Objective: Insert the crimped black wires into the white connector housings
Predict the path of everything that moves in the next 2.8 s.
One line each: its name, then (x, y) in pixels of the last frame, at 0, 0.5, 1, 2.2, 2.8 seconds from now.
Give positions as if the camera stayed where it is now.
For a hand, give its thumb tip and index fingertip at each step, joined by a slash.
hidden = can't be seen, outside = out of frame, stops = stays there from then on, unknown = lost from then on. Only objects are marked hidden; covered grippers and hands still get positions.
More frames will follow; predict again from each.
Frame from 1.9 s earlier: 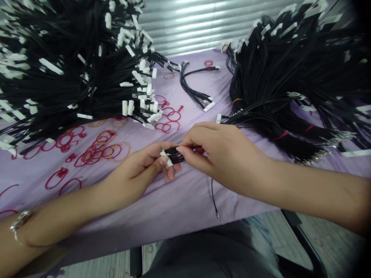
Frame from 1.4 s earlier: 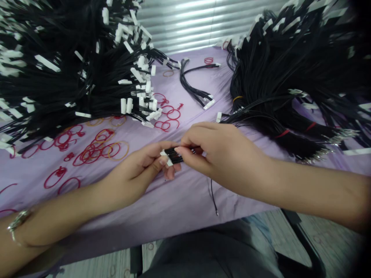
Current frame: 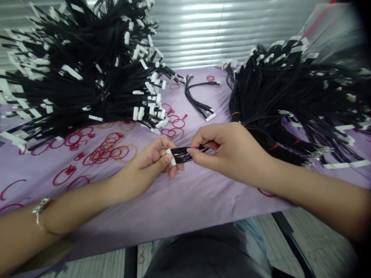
black wire harness with white connector: (183, 154) (183, 155) (181, 156) (184, 146) (180, 149)
left hand: (181, 156)/(177, 153) (181, 157)/(178, 157) (181, 157)/(179, 156) (173, 146)/(169, 145) (176, 149)/(171, 148)
right hand: (193, 151)/(195, 155) (191, 156)/(192, 159) (187, 154)/(187, 155) (196, 136)/(194, 134) (187, 151)/(188, 153)

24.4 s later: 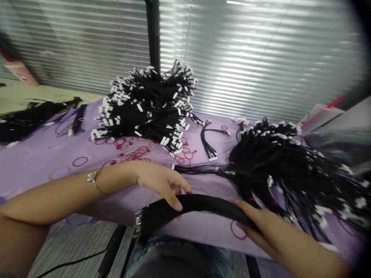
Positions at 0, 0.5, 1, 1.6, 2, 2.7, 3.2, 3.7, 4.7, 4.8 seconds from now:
black wire harness with white connector: (198, 169) (195, 168) (196, 169) (197, 165) (199, 163) (199, 163) (203, 160) (199, 159) (203, 158) (204, 157)
long bundle of crimped black wires with red rubber band: (200, 203) (192, 195) (191, 195) (206, 198) (212, 184) (213, 187) stops
left hand: (183, 214)/(189, 207) (177, 168)/(178, 172) (174, 171)/(175, 168) (177, 162)/(178, 156) (180, 161)/(179, 154) (179, 162)/(179, 155) (186, 165)/(185, 158) (182, 163)/(180, 156) unknown
right hand: (243, 225)/(227, 205) (195, 195)/(193, 187) (187, 204)/(183, 185) (229, 210)/(228, 202) (231, 200)/(231, 198) (250, 198)/(257, 202) (250, 169)/(258, 169) (262, 197)/(263, 179) (271, 171)/(267, 166) (260, 168)/(251, 164)

